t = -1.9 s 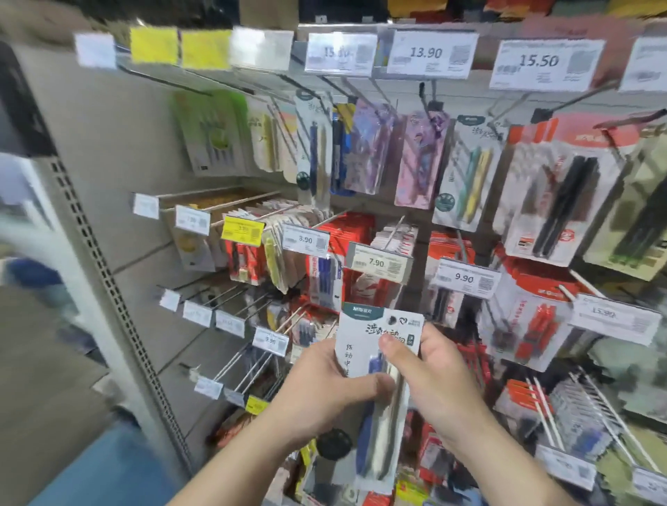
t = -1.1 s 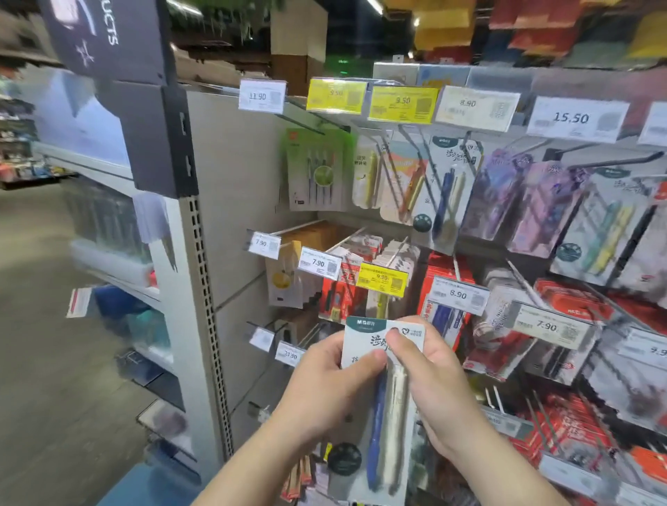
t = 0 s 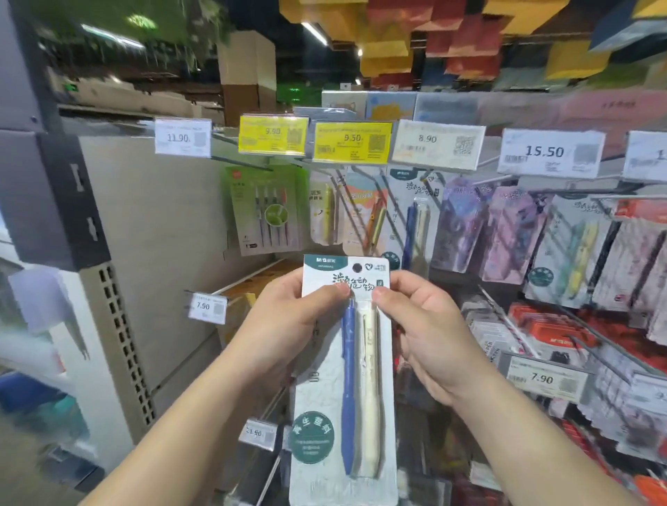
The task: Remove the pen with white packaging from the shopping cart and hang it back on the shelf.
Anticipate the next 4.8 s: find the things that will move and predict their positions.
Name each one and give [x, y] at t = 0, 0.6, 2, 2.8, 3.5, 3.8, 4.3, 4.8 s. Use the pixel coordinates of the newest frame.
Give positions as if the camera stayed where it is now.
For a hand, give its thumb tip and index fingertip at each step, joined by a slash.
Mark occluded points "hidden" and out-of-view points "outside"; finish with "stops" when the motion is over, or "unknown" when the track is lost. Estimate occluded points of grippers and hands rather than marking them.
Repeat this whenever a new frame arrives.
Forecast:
white pack of blue and cream pens: [346, 381] [386, 315] [411, 246] [532, 334] outside outside outside [623, 268]
left hand: [342, 289]/[353, 277] [383, 235]/[403, 227] [430, 249]/[429, 250] [537, 306]/[542, 312] outside outside outside [606, 267]/[594, 263]
right hand: [375, 292]/[360, 284] [408, 222]/[407, 217] [439, 181]/[438, 158] [572, 235]/[553, 231] outside outside outside outside

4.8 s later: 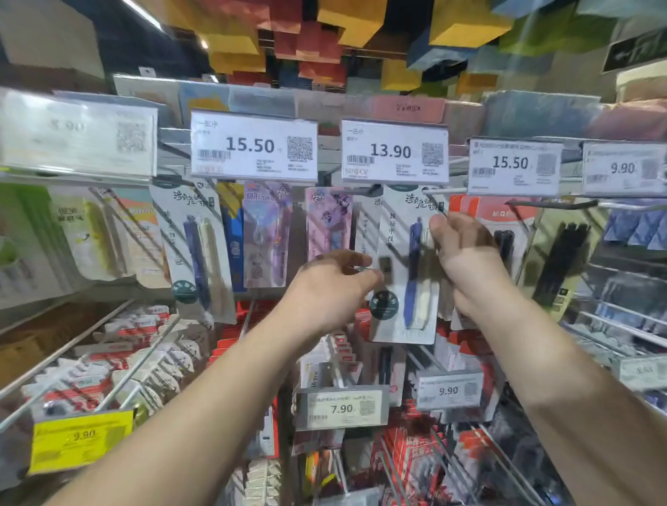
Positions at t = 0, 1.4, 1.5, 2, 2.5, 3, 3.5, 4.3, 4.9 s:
white pack of blue and cream pens: [409, 263] [384, 230] [384, 230] [384, 230] [384, 230] [384, 230] [384, 230] hidden hidden
white pack of blue and cream pens: [196, 254] [203, 267] [199, 278] [160, 314] [320, 366] [459, 310] [471, 296] [417, 286] [400, 262]
left hand: [385, 270]/[380, 265] [166, 250]/[170, 248] [164, 237]/[163, 247] [91, 248]/[127, 214] [309, 269]/[315, 253] [480, 268]/[469, 261] [494, 251]/[486, 244] [431, 246]/[436, 241] [389, 265]/[373, 260]
right hand: [438, 211]/[441, 208] [206, 195]/[208, 200] [193, 183]/[189, 180] [126, 183]/[137, 166] [312, 232]/[288, 221] [487, 210]/[482, 197] [485, 198]/[485, 172] [444, 225]/[441, 223] [423, 219]/[436, 210]

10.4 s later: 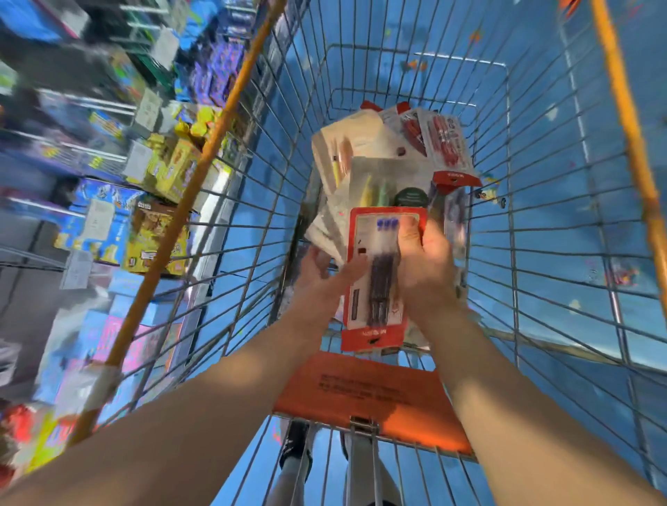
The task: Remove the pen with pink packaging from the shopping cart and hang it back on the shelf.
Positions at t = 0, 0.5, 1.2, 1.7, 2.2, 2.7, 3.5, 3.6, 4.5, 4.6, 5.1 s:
pink pen pack: [327, 230] [339, 214] [380, 134] [387, 92] outside [372, 342] outside outside hidden hidden hidden
peach and teal pack with orange pen: [349, 157] [355, 142] [343, 82] [346, 32] outside [388, 244] [118, 466] outside [35, 411] outside hidden
bunch of pen packs with red pack of blue pens: [377, 280] [390, 300] [379, 354] [356, 415] [314, 360] [229, 374] outside outside outside outside hidden
left hand: [379, 260]/[343, 240] [404, 283]/[381, 256] [393, 331]/[374, 266] [396, 381]/[369, 275] [324, 322]/[310, 270] [207, 251]/[281, 233] [105, 438]/outside outside outside/[64, 329] unknown
right hand: [408, 211]/[391, 223] [422, 212]/[422, 196] [457, 155]/[420, 166] [434, 48]/[408, 66] outside unknown

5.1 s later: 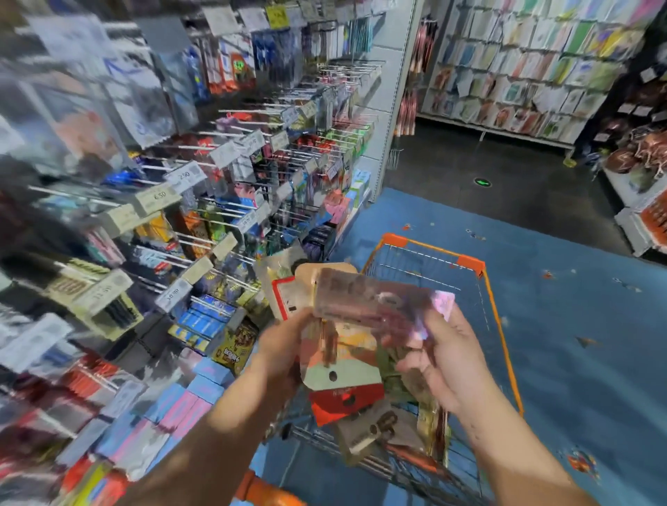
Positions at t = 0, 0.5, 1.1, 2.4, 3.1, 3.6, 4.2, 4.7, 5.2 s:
pink pen pack: [380, 307] [244, 359] hidden hidden hidden hidden hidden hidden hidden
peach and teal pack with orange pen: [336, 332] [130, 443] hidden hidden hidden hidden hidden hidden hidden
bunch of pen packs with red pack of blue pens: [333, 370] outside hidden hidden hidden hidden hidden hidden hidden
left hand: [323, 311]/[329, 322] [99, 450]/[120, 417] unknown
right hand: [420, 305]/[404, 293] [265, 309]/[259, 342] unknown

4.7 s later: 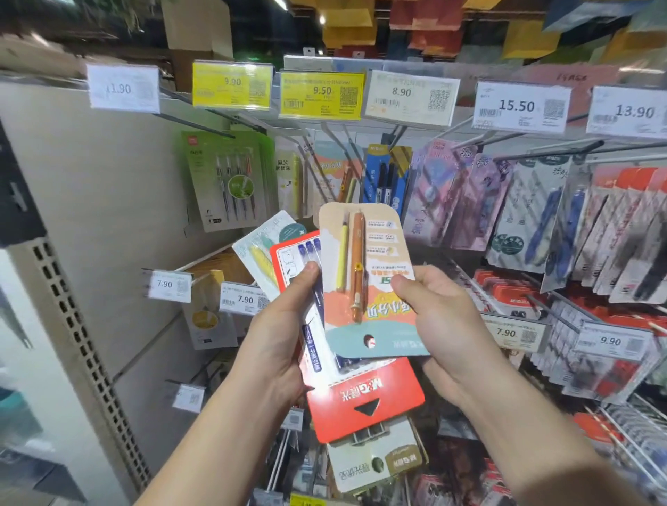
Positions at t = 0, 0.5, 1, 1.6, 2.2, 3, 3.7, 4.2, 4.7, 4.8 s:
peach and teal pack with orange pen: [370, 282] [348, 268] [346, 250] [354, 210] [318, 233] [315, 209] [311, 205] [321, 190] [332, 184] [331, 184]
bunch of pen packs with red pack of blue pens: [339, 339] [311, 334] [274, 331] [264, 324] [254, 318] [243, 338] [245, 330] [242, 319] [235, 318] [242, 322]
left hand: [329, 261]/[346, 268] [304, 273]/[305, 276] [256, 276]/[261, 282] [246, 265]/[252, 270] [237, 260]/[246, 270] [221, 273]/[233, 279] [225, 269]/[236, 273] [227, 259]/[234, 262] [223, 269]/[238, 268] [241, 273]/[243, 274]
right hand: [390, 278]/[386, 277] [371, 269]/[361, 274] [359, 278]/[358, 238] [399, 237]/[399, 233] [363, 243]/[365, 213] [322, 126]/[329, 156] [330, 141]/[331, 132] [325, 199]/[332, 199] [322, 204]/[352, 202] [332, 197]/[367, 186]

